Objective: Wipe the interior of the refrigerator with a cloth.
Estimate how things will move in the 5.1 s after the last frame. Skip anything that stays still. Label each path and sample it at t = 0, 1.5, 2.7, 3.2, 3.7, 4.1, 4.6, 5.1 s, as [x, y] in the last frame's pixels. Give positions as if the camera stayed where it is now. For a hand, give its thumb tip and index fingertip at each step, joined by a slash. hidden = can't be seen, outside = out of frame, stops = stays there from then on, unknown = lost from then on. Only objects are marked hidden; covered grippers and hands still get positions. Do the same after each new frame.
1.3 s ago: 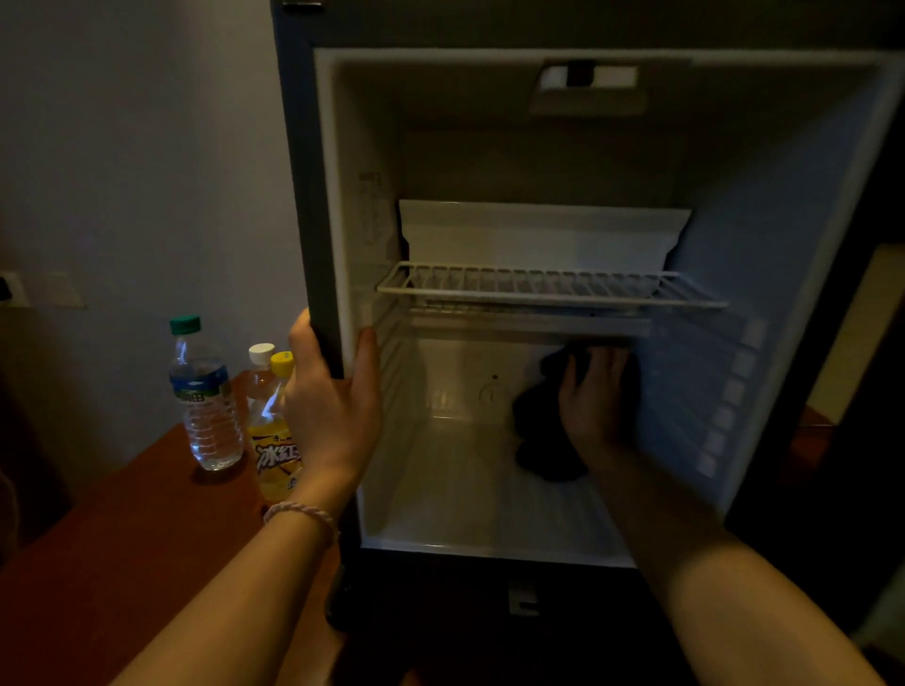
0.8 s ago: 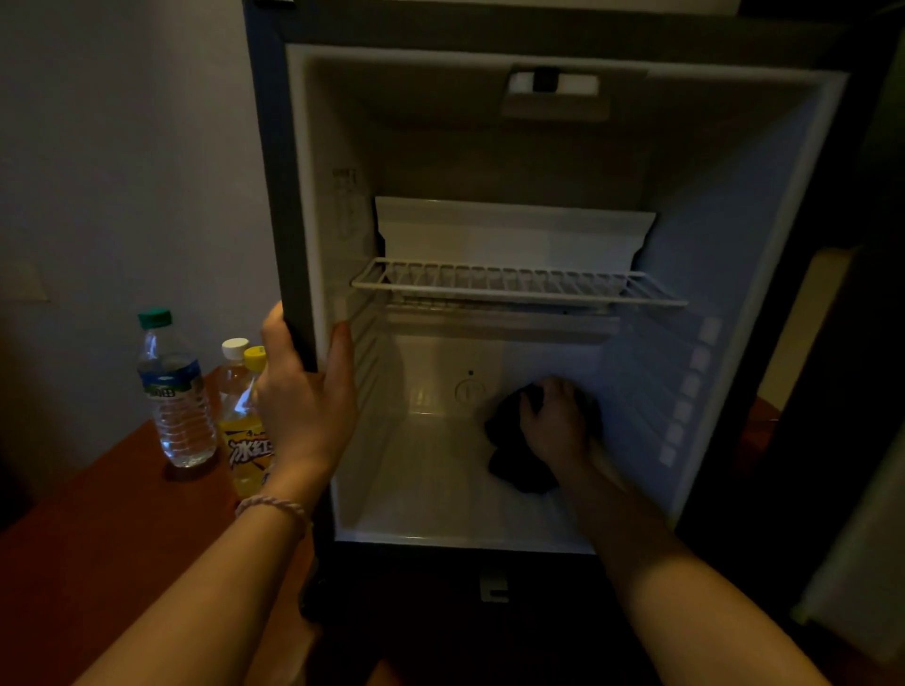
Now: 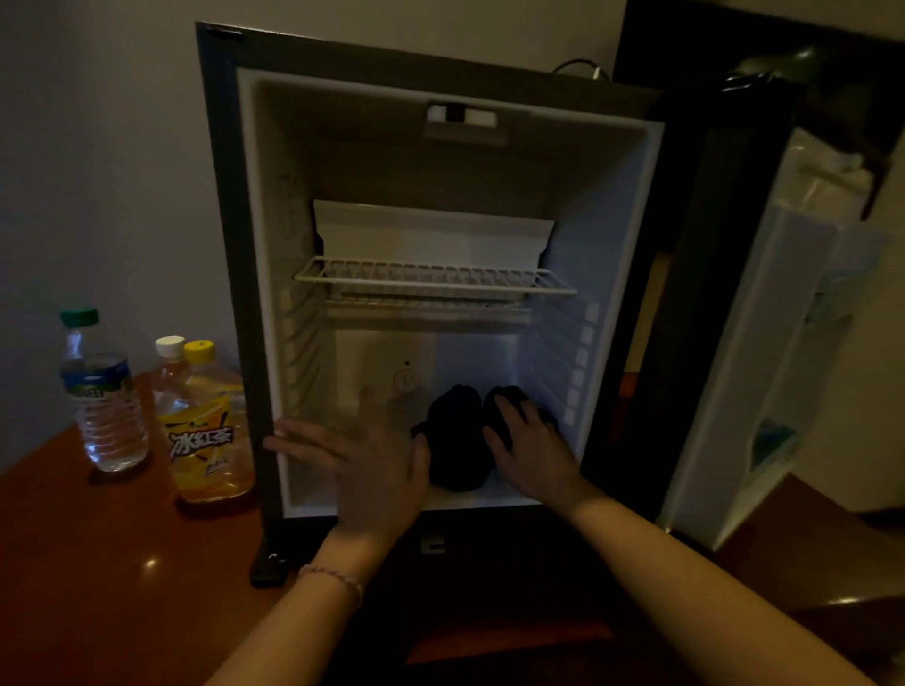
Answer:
dark blue cloth: [474, 436] [529, 399] [563, 227] [547, 217] [588, 225] [604, 223] [555, 219] [612, 223]
black refrigerator door with white shelves: [756, 325] [754, 336] [741, 267] [733, 263] [723, 284] [721, 287] [719, 281] [714, 286]
left hand: [418, 436]/[365, 404] [550, 385]/[526, 366] [571, 188]/[535, 159] [530, 201]/[543, 218] [573, 152]/[571, 171] [589, 152]/[580, 165] [550, 161]/[542, 174] [593, 151]/[585, 148]
right hand: [485, 429]/[497, 393] [698, 156]/[822, 65] [755, 103]/[763, 73] [756, 107]/[766, 71] [753, 97]/[751, 84] [746, 93]/[745, 73] [743, 102]/[745, 74] [740, 109]/[747, 83]

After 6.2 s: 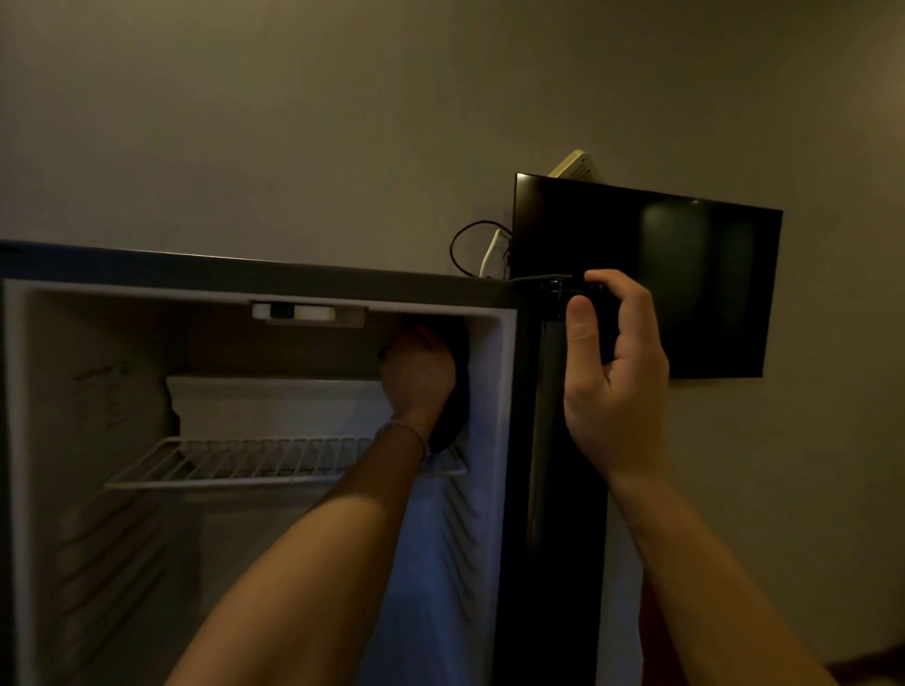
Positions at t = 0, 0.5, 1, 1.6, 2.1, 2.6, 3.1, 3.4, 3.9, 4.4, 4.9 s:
dark blue cloth: [445, 379] [487, 412] [467, 464] [455, 440] [494, 440] [461, 406] [473, 466] [487, 544] [471, 599] [449, 546] [455, 552]
black refrigerator door with white shelves: [591, 488] [590, 513] [585, 522] [584, 508] [585, 515] [587, 509] [587, 515] [588, 513] [589, 513] [584, 500] [583, 493]
left hand: [446, 356]/[436, 359] [448, 327]/[461, 343] [439, 379]/[442, 388] [430, 363]/[424, 382] [470, 346]/[471, 362] [441, 339]/[440, 353] [452, 380]/[451, 397] [457, 445]/[468, 469] [442, 503]/[454, 515] [415, 472]/[408, 465] [457, 502]/[432, 462]
right hand: [576, 306]/[584, 276] [579, 304]/[587, 279] [580, 302]/[585, 278] [578, 301]/[586, 277] [581, 299]/[585, 278] [579, 301]/[587, 280] [576, 304]/[584, 280] [578, 311]/[593, 276] [554, 435]/[607, 374] stops

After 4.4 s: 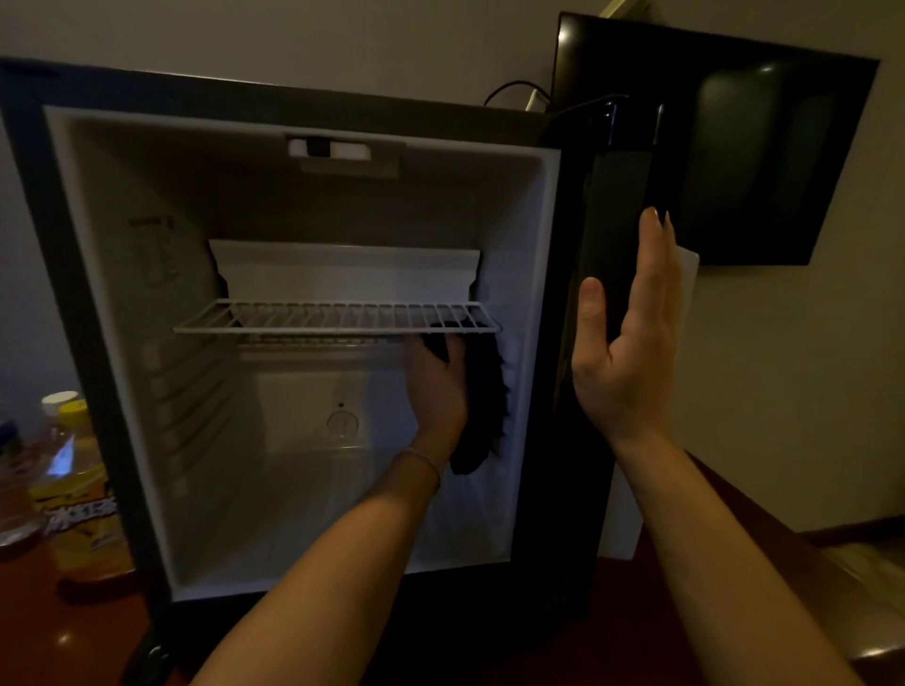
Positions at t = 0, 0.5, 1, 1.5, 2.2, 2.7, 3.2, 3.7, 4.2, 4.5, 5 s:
dark blue cloth: [479, 399] [486, 400] [474, 394] [489, 418] [483, 406] [477, 400] [499, 429] [487, 407] [484, 406] [495, 436] [500, 445]
left hand: [448, 334]/[440, 329] [489, 355]/[464, 325] [473, 336]/[472, 348] [494, 364]/[485, 347] [483, 350]/[476, 337] [477, 342]/[472, 347] [501, 372]/[500, 360] [475, 343]/[472, 340] [475, 340]/[468, 336] [492, 382]/[485, 367] [497, 390]/[494, 376]
right hand: [593, 281]/[652, 222] [593, 280]/[651, 222] [594, 280]/[651, 225] [571, 292]/[649, 229] [564, 314]/[641, 283] [563, 314]/[642, 286] [563, 312]/[642, 288] [565, 314]/[641, 286] [564, 314]/[639, 284] [563, 313]/[640, 285] [563, 316]/[640, 291]

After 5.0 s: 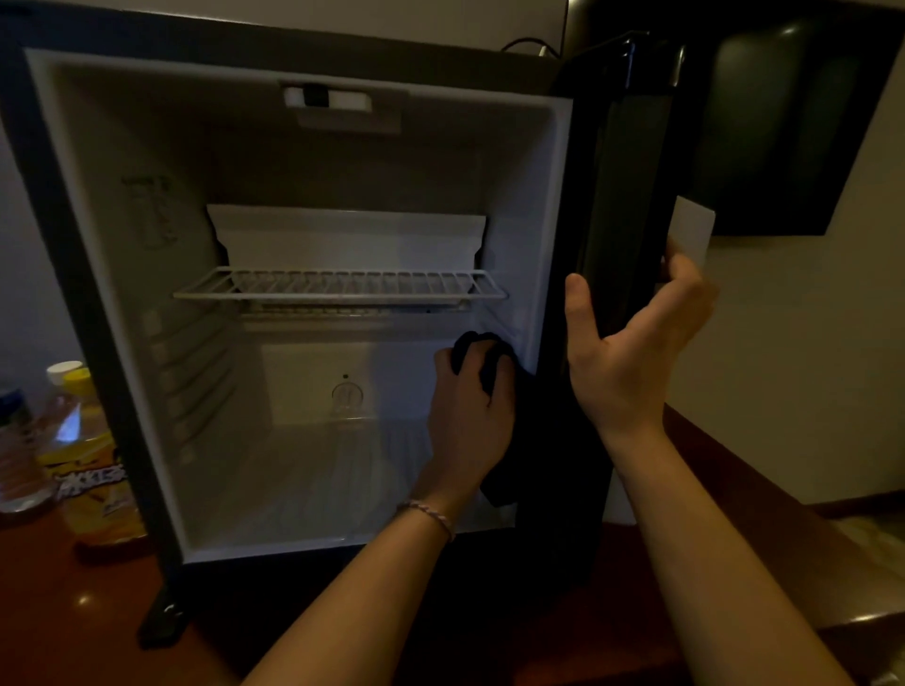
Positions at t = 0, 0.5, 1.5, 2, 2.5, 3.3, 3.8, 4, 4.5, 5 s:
dark blue cloth: [506, 413] [480, 375] [501, 423] [496, 441] [476, 392] [509, 434] [496, 419] [486, 405] [470, 382] [476, 408]
left hand: [503, 358]/[500, 344] [473, 323]/[469, 314] [510, 369]/[502, 352] [487, 385]/[483, 368] [477, 341]/[467, 336] [499, 378]/[499, 372] [485, 363]/[487, 364] [474, 349]/[476, 351] [461, 339]/[458, 334] [468, 360]/[466, 353]
right hand: [573, 278]/[655, 252] [573, 281]/[650, 248] [570, 297]/[648, 273] [569, 322]/[639, 301] [568, 323]/[634, 301] [570, 320]/[637, 302] [569, 322]/[633, 306] stops

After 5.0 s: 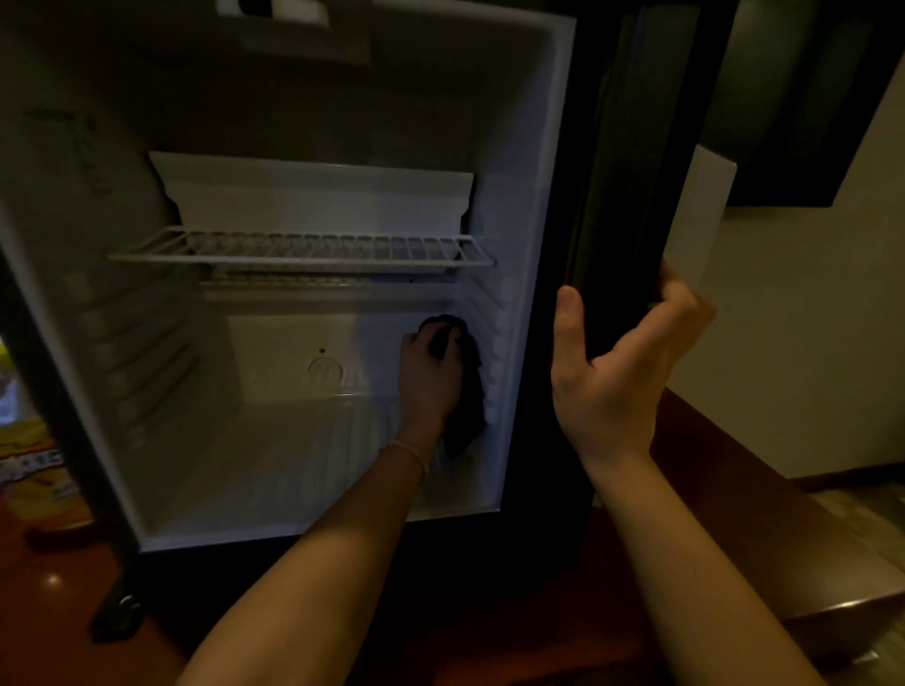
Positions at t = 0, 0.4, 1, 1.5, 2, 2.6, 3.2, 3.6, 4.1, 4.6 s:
dark blue cloth: [462, 385] [483, 425] [473, 406] [465, 394] [489, 440] [480, 443] [464, 407] [486, 446] [484, 439] [460, 398]
left hand: [454, 334]/[453, 326] [473, 370]/[475, 358] [463, 351]/[466, 344] [455, 342]/[453, 332] [489, 386]/[489, 374] [471, 388]/[475, 376] [452, 351]/[454, 346] [488, 400]/[479, 382] [470, 394]/[472, 377] [454, 354]/[455, 345]

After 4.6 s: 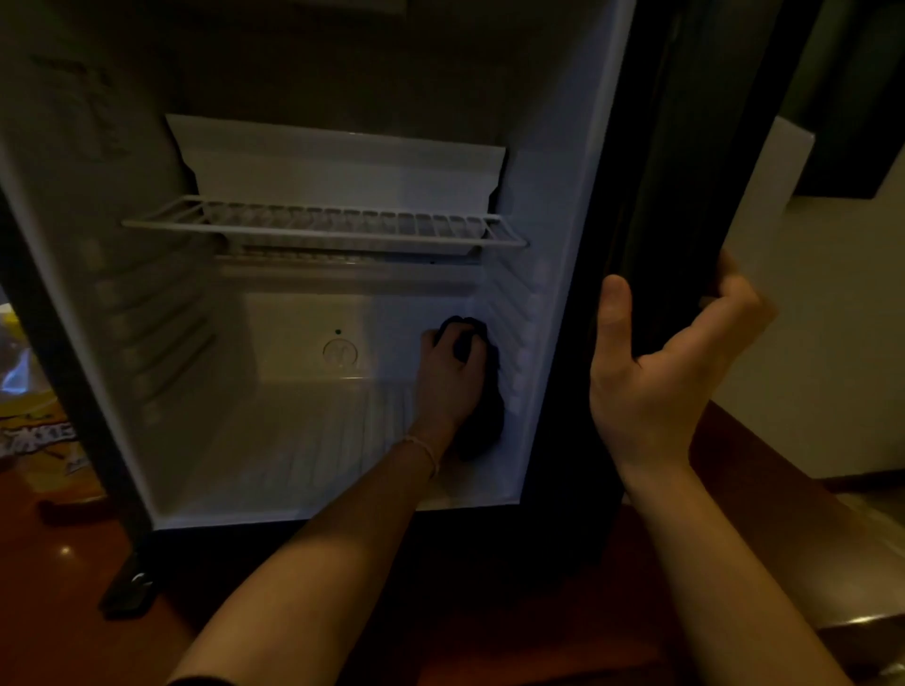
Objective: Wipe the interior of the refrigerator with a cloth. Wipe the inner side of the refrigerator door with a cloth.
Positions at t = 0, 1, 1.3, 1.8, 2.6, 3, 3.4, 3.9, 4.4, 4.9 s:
dark blue cloth: [479, 386] [485, 415] [510, 458] [491, 413] [517, 470] [497, 422] [472, 386] [506, 468] [598, 463] [820, 437]
black refrigerator door with white shelves: [686, 233] [696, 244] [706, 238] [707, 228] [726, 232] [725, 228] [726, 219] [744, 241] [772, 244] [772, 244]
left hand: [475, 340]/[476, 331] [471, 360]/[477, 354] [497, 404]/[505, 388] [478, 353]/[483, 354] [501, 412]/[513, 405] [484, 364]/[491, 369] [463, 335]/[464, 343] [495, 402]/[511, 411] [584, 402]/[592, 386] [800, 366]/[751, 355]
right hand: [616, 278]/[691, 270] [618, 279]/[690, 272] [620, 275]/[697, 269] [611, 282]/[692, 280] [616, 283]/[700, 277] [611, 288]/[694, 277] [606, 296]/[685, 280] [614, 308]/[691, 284] [681, 461]/[681, 382] [892, 464]/[853, 346]

